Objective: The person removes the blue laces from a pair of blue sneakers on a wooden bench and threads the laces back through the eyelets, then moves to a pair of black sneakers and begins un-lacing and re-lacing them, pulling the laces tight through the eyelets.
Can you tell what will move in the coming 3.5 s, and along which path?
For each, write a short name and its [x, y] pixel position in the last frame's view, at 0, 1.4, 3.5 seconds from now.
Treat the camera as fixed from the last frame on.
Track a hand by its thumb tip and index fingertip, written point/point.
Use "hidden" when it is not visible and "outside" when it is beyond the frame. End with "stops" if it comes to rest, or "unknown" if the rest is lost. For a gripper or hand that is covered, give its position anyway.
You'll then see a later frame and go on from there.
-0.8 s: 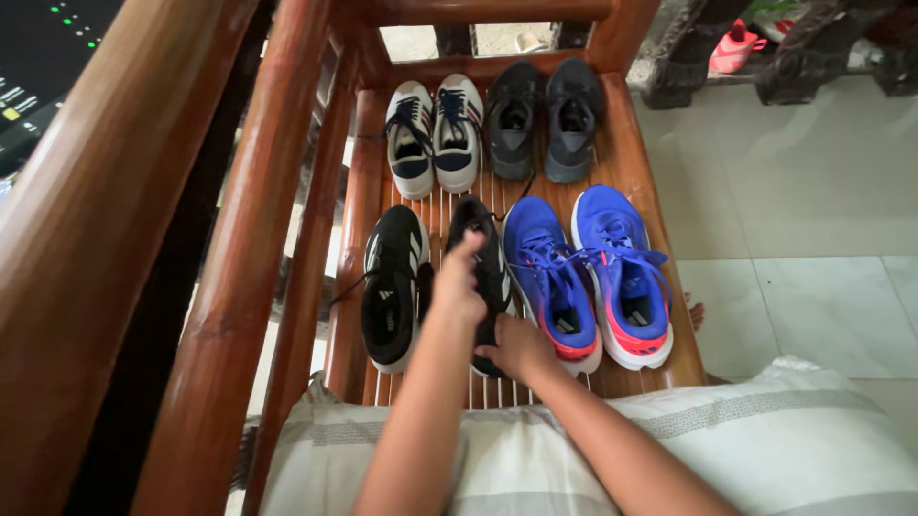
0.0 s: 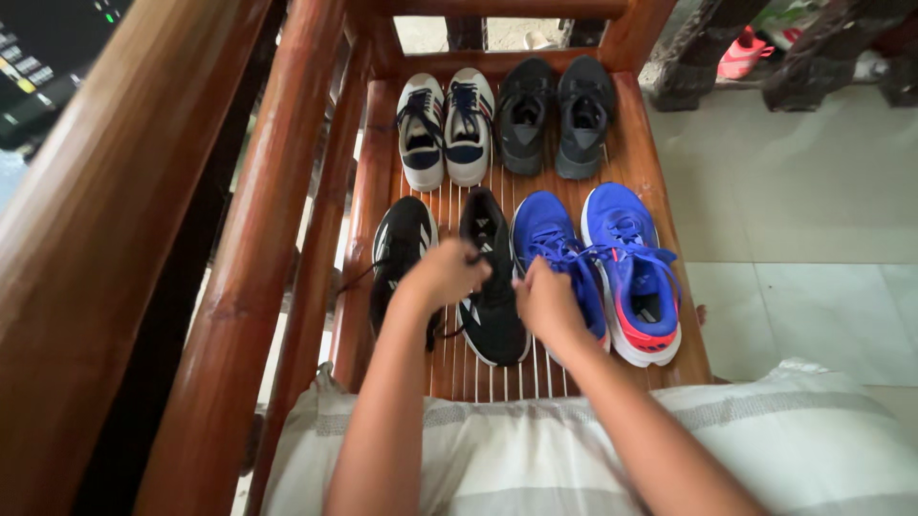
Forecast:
black shoelace: [488, 294] [509, 292] hidden
left hand: [491, 257]/[481, 265] [496, 285]/[496, 282] [498, 289]/[460, 265]

